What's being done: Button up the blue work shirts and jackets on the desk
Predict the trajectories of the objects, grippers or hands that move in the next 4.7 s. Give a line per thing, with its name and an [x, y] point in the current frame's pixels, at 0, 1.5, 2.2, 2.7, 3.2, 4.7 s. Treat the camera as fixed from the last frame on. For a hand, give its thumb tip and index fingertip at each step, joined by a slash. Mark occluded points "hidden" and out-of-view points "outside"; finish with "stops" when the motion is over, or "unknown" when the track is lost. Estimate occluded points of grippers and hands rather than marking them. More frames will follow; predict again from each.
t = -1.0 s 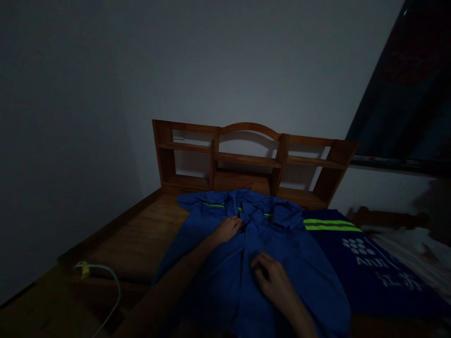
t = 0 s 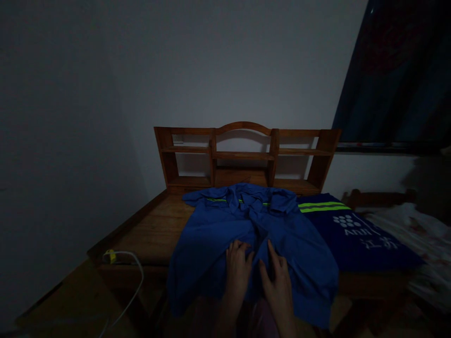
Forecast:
left hand: [252, 251]/[253, 247] [246, 270]/[247, 268] [246, 272]/[250, 268] [249, 271]/[250, 266] [249, 270]/[249, 266] [247, 271]/[245, 267]
right hand: [264, 261]/[272, 242] [255, 269]/[254, 270] [256, 269]/[253, 269] [256, 268]/[255, 270] [256, 269]/[254, 269] [255, 271]/[252, 268]

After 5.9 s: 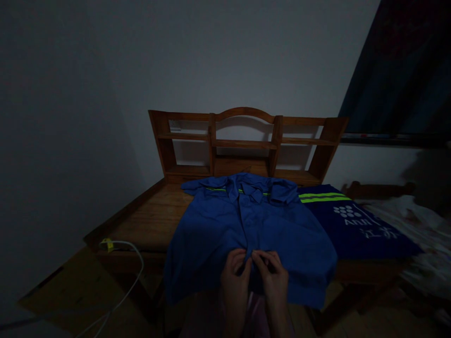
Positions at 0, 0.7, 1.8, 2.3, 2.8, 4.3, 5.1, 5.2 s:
blue work shirt with reflective stripe: [248, 232] [248, 232] [249, 231] [247, 233] [246, 232] [246, 215] [243, 227] [242, 227]
left hand: [250, 258]/[246, 253] [252, 260]/[252, 257] [252, 259]/[254, 257] [224, 243]/[221, 238] unknown
right hand: [256, 256]/[255, 254] [255, 254]/[255, 252] [260, 255]/[258, 253] [296, 238]/[296, 233] [311, 218]/[316, 221] [263, 241]/[257, 240] [254, 253]/[250, 252] [254, 253]/[250, 252]

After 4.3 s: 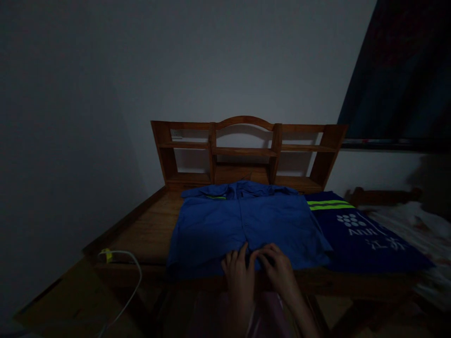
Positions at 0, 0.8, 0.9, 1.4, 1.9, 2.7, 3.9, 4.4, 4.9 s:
blue work shirt with reflective stripe: [245, 226] [242, 239] stops
left hand: [253, 254]/[249, 244] [241, 269]/[241, 262] [241, 269]/[240, 263] [240, 271]/[240, 265] [239, 271]/[240, 264] [242, 271]/[238, 257] [242, 272]/[240, 264] [246, 271]/[241, 263] [250, 273]/[245, 264]
right hand: [263, 254]/[257, 253] [254, 268]/[249, 266] [254, 268]/[250, 266] [251, 268]/[249, 270] [249, 270]/[250, 271] [251, 268]/[250, 270] [252, 273]/[250, 275] [254, 269]/[253, 274] [254, 269]/[253, 273]

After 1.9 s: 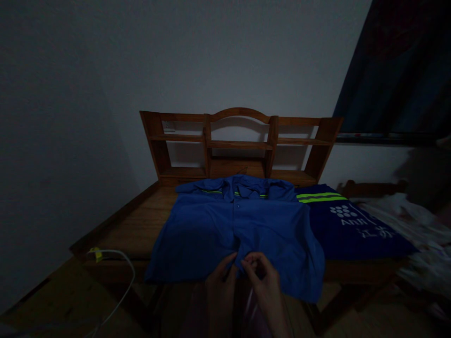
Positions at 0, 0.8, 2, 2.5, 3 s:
left hand: [236, 263]/[236, 257] [239, 263]/[234, 250] [239, 264]/[236, 257] [242, 263]/[237, 255] [247, 265]/[242, 256]

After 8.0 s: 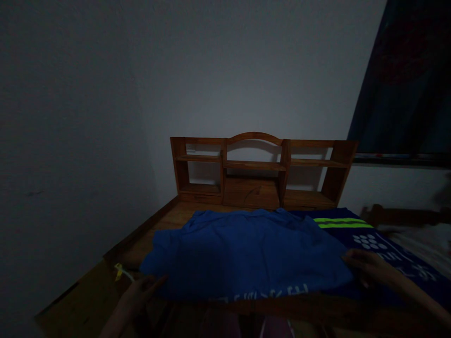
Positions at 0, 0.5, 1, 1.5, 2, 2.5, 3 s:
blue work shirt with reflective stripe: [243, 256] [248, 241] [274, 230] [263, 172] [266, 249] [251, 263] [253, 265]
left hand: [167, 279]/[155, 288] [161, 234]/[159, 235] [148, 143]/[146, 141] [164, 134]/[162, 132] [151, 131]/[143, 131] [214, 205]/[211, 201] [256, 231]/[253, 222]
right hand: [350, 268]/[349, 264] [348, 227]/[347, 223] [427, 131]/[424, 126] [407, 136]/[396, 136] [394, 147]/[390, 143] [311, 218]/[319, 223] [322, 235]/[321, 232]

